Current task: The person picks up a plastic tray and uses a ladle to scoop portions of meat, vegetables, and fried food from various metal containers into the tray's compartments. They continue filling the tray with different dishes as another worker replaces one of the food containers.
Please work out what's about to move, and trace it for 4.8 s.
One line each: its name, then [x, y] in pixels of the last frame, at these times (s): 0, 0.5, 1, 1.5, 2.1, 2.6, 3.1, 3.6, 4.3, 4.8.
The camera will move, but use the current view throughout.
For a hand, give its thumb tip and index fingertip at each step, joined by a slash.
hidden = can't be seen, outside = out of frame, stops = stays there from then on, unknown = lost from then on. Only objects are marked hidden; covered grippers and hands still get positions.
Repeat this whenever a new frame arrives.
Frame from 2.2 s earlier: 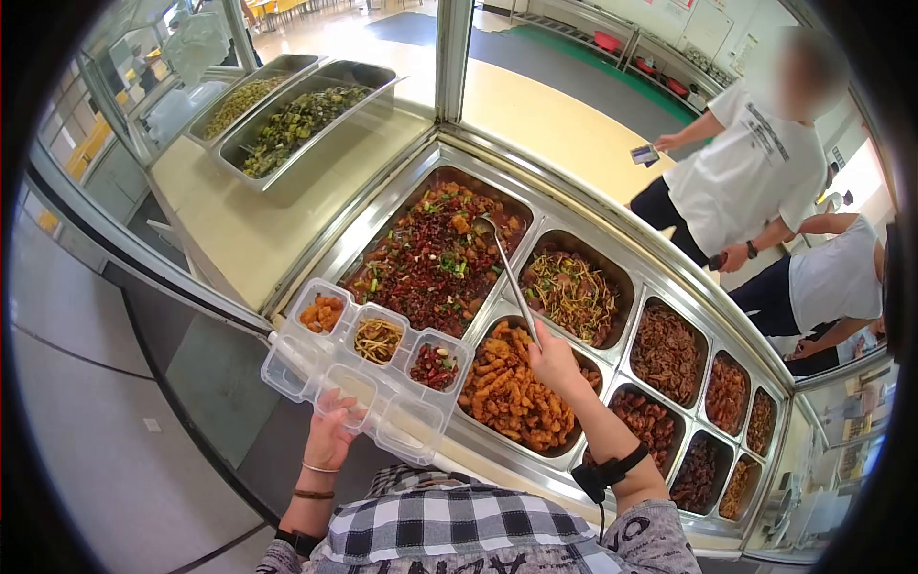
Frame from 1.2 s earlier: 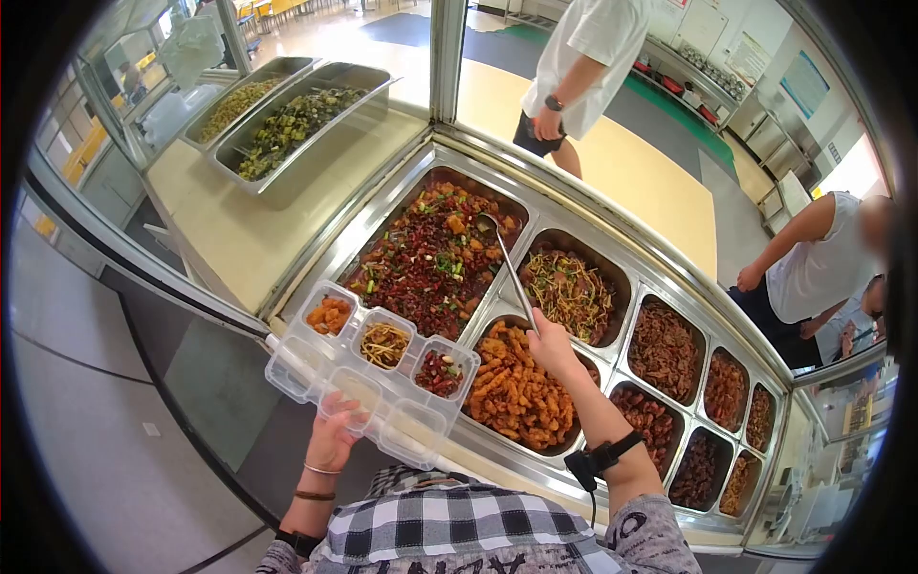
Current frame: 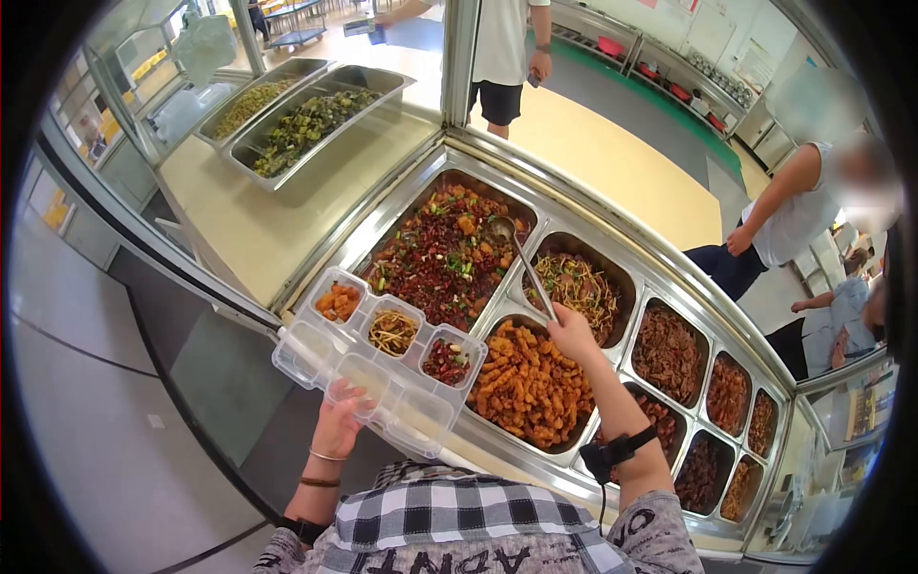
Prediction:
clear plastic six-compartment tray: [379, 362] [382, 362] [386, 352] [391, 324] [388, 278] [381, 287] [370, 324] stops
long-handled metal ladle: [526, 267] [529, 269] [525, 275] [523, 283] [511, 306] [510, 300] [519, 277] [504, 273] [501, 285] [506, 285]
left hand: [352, 404]/[346, 380] [356, 403]/[351, 380] [357, 393]/[354, 370] [366, 362]/[364, 345] [379, 314]/[374, 306] [371, 323]/[370, 315] [353, 368]/[345, 350] stops
right hand: [551, 322]/[548, 308] [551, 322]/[545, 307] [549, 318]/[546, 306] [551, 325]/[545, 313] [564, 416]/[567, 380] [577, 401]/[562, 378] [540, 336]/[542, 312] [523, 332]/[529, 310] [520, 348]/[526, 323] [515, 349]/[524, 328]

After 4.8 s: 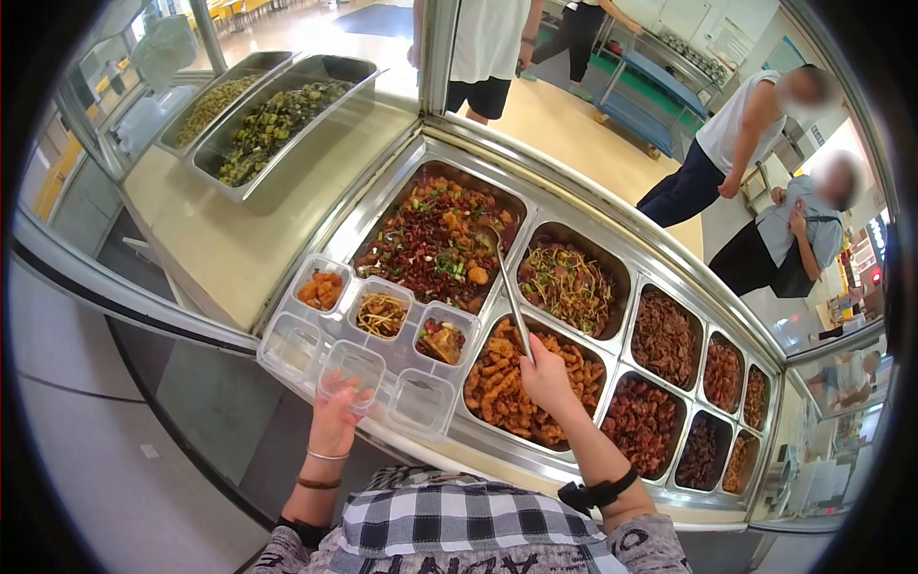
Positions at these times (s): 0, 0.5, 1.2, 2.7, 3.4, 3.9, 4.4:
clear plastic six-compartment tray: [366, 343] [368, 344] hidden [379, 306] [378, 277] [368, 296] [367, 303]
long-handled metal ladle: [508, 290] [501, 292] [512, 296] [532, 286] [507, 314] [523, 277] [533, 283]
right hand: [523, 358]/[529, 334] [516, 351]/[516, 327] [542, 344]/[530, 334] [575, 341]/[560, 330] [564, 427]/[558, 392] [540, 360]/[549, 329] [570, 378]/[569, 348]

